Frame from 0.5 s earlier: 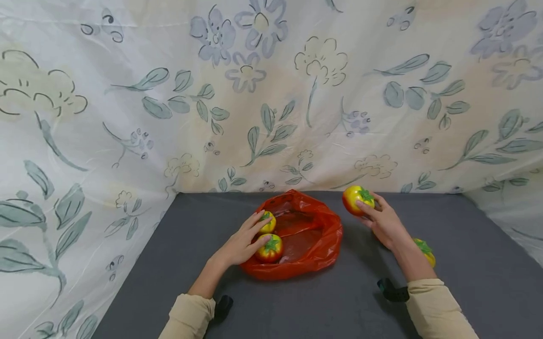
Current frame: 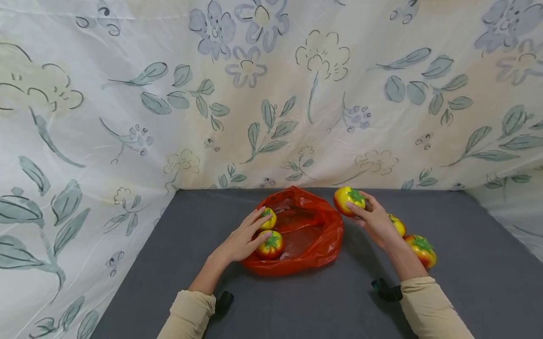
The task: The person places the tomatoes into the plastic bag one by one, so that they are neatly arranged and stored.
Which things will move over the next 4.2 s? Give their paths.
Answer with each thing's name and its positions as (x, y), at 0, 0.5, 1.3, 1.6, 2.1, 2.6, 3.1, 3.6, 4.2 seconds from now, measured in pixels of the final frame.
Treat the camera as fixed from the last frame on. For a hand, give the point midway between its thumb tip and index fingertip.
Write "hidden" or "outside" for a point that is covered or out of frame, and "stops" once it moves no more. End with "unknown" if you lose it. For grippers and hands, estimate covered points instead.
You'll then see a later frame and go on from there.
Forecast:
yellow-red tomato: (349, 201) (342, 204) (336, 204) (329, 203) (305, 203) (293, 207) (289, 211) stops
right hand: (357, 197) (349, 200) (340, 201) (332, 199) (309, 201) (295, 204) (290, 207) stops

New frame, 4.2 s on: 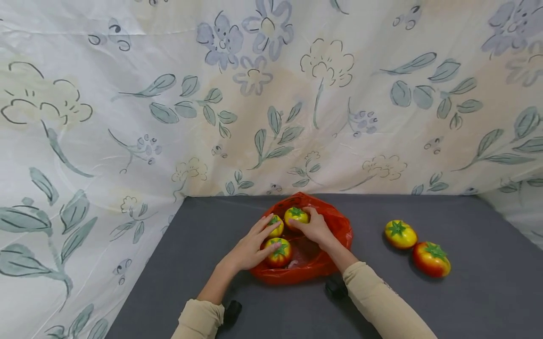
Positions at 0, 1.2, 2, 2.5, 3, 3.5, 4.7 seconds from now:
mostly red tomato: (431, 260) (431, 260) (431, 260) (431, 260) (431, 260) (430, 259) (451, 245)
right hand: (300, 215) (377, 192) (445, 216) (470, 235) (458, 246) (436, 244) (461, 235)

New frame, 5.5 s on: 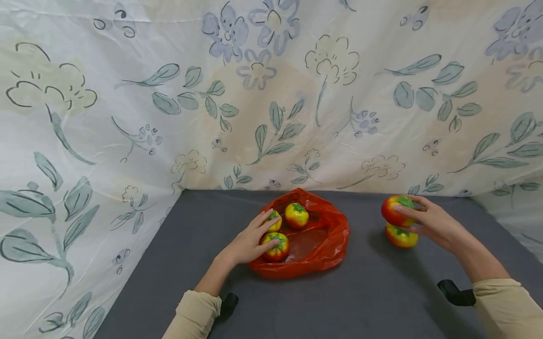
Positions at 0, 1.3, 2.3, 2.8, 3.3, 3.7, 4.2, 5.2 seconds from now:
mostly red tomato: (399, 211) (314, 224) (303, 240) (300, 244) stops
right hand: (404, 201) (312, 217) (299, 232) (297, 237) (305, 229) (324, 209) (358, 180) (431, 202)

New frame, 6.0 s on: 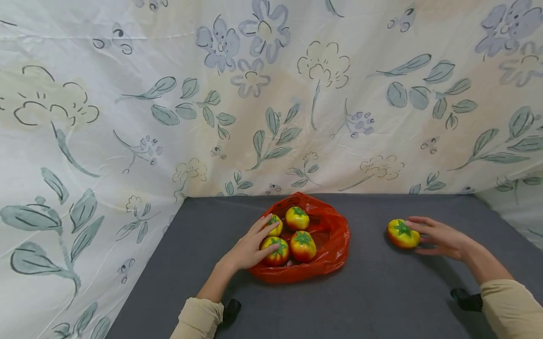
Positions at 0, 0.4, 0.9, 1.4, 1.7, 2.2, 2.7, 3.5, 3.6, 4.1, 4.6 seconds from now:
yellow-red tomato: (403, 234) (402, 234) (404, 233) (382, 217) (361, 209) (326, 214) (319, 219) (317, 229) stops
right hand: (414, 222) (405, 226) (408, 226) (387, 210) (365, 201) (328, 207) (319, 212) (315, 223) stops

